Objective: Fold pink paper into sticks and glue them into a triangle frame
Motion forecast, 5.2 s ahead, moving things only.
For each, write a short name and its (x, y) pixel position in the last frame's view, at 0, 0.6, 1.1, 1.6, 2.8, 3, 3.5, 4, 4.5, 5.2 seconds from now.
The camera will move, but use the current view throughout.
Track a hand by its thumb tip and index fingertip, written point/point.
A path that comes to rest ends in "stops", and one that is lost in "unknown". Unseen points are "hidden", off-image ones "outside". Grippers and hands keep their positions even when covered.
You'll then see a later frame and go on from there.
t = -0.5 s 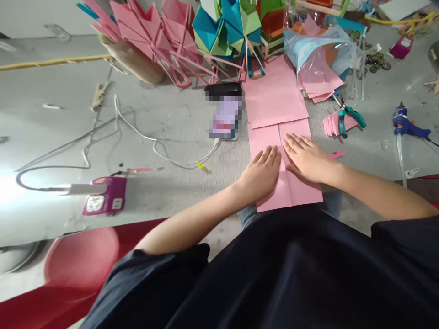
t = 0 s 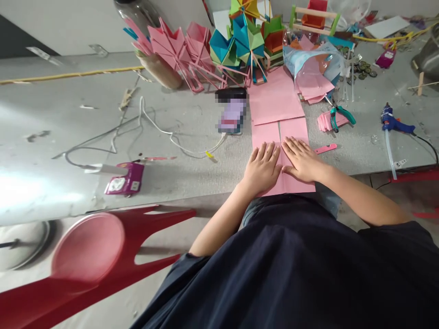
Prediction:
pink paper strip (half sheet): (266, 139) (267, 139) (266, 140) (266, 140) (265, 145) (266, 145) (264, 145) (261, 145) (260, 145) (258, 158)
pink paper strip (half sheet): (296, 134) (296, 135) (298, 134) (297, 134) (303, 133) (304, 132) (304, 132) (304, 133) (302, 136) (305, 151)
left hand: (278, 165)/(278, 147) (278, 165)/(278, 148) (279, 164)/(277, 147) (283, 167)/(279, 149) (285, 169)/(283, 151) (284, 169)/(284, 152) (287, 174)/(282, 152) (283, 175)/(278, 152) (277, 167)/(275, 157) (278, 131)/(276, 116)
right hand: (278, 169)/(280, 143) (279, 167)/(280, 144) (281, 166)/(282, 142) (284, 163)/(283, 145) (291, 157)/(288, 140) (292, 157)/(289, 140) (291, 158)/(290, 140) (291, 158)/(290, 140) (290, 164)/(288, 147) (325, 181)/(305, 169)

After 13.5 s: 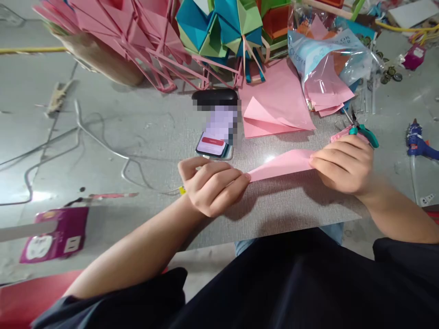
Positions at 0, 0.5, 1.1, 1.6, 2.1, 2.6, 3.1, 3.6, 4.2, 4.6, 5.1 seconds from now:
left hand: (237, 178)/(241, 179) (252, 178)/(252, 189) (257, 181)/(255, 186) (252, 185)/(248, 189) (252, 185)/(246, 189) (249, 185)/(238, 188) (238, 186)/(231, 190) (238, 185)/(244, 186) (254, 184)/(249, 187) (253, 184)/(249, 189) (257, 183)/(249, 187)
right hand: (317, 159)/(309, 167) (312, 170)/(311, 176) (311, 173)/(309, 182) (303, 173)/(305, 180) (281, 179)/(282, 184) (285, 176)/(288, 180) (290, 175)/(294, 179) (289, 174)/(292, 177) (272, 184)/(277, 181) (268, 180)/(274, 179) (274, 179)/(281, 181)

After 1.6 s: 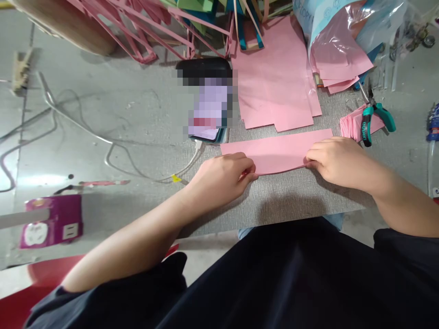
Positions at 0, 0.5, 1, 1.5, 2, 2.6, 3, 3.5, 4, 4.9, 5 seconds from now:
left hand: (252, 172)/(247, 177) (251, 173)/(246, 177) (248, 173)/(237, 176) (236, 174)/(229, 178) (236, 173)/(243, 173) (253, 172)/(248, 174) (253, 172)/(249, 177) (257, 171)/(248, 175) (255, 171)/(246, 175) (239, 174)/(227, 181) (238, 175)/(225, 181)
right hand: (307, 161)/(309, 168) (282, 167)/(284, 171) (288, 163)/(291, 168) (293, 162)/(296, 167) (292, 162)/(295, 165) (273, 172)/(278, 169) (269, 168)/(276, 167) (275, 166)/(282, 169) (289, 160)/(295, 165) (307, 154)/(315, 160) (308, 154)/(317, 160)

